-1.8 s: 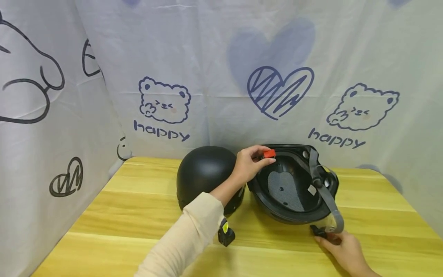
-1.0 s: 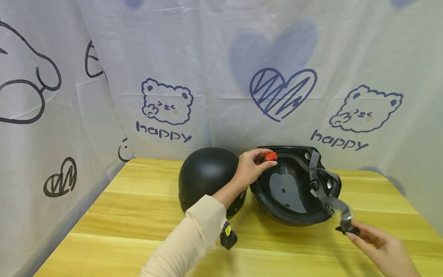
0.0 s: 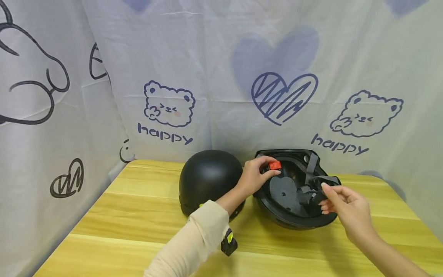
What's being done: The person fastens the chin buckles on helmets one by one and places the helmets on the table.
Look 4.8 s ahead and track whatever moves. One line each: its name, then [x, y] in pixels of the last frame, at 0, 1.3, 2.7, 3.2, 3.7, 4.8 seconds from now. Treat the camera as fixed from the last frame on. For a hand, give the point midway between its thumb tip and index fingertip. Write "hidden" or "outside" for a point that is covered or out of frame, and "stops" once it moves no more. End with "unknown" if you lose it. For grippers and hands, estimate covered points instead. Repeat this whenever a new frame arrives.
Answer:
right hand: [315, 187] [292, 168] [288, 174] [286, 175] [287, 173] [285, 178]

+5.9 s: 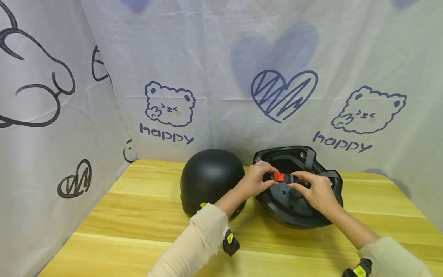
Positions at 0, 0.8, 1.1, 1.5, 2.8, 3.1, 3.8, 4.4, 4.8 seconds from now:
left hand: [274, 176] [275, 178] [275, 177] [269, 164] [261, 151] [262, 152] [263, 155] [269, 160] [273, 165]
right hand: [286, 179] [284, 180] [283, 179] [292, 175] [318, 161] [320, 163] [323, 165] [330, 156] [328, 159]

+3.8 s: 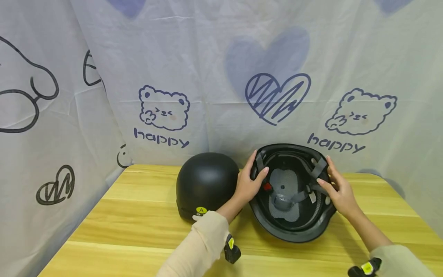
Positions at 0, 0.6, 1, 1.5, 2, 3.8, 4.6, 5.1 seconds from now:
black helmet with red chin buckle: [292, 192] [296, 192] [297, 192] [296, 193] [296, 192] [291, 185] [298, 171] [297, 170]
left hand: [259, 157] [264, 163] [268, 167] [266, 169] [260, 167] [249, 154] [257, 159] [257, 167]
right hand: [318, 166] [324, 158] [323, 161] [318, 161] [320, 163] [319, 160] [329, 160] [331, 172]

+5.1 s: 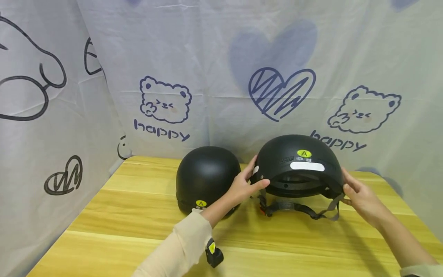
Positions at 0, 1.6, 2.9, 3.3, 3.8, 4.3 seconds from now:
black helmet with red chin buckle: [298, 168] [296, 206] [295, 204] [295, 200] [294, 195] hidden
left hand: [259, 164] [258, 208] [261, 207] [262, 203] [262, 199] unknown
right hand: [332, 170] [324, 220] [320, 215] [319, 209] [318, 204] unknown

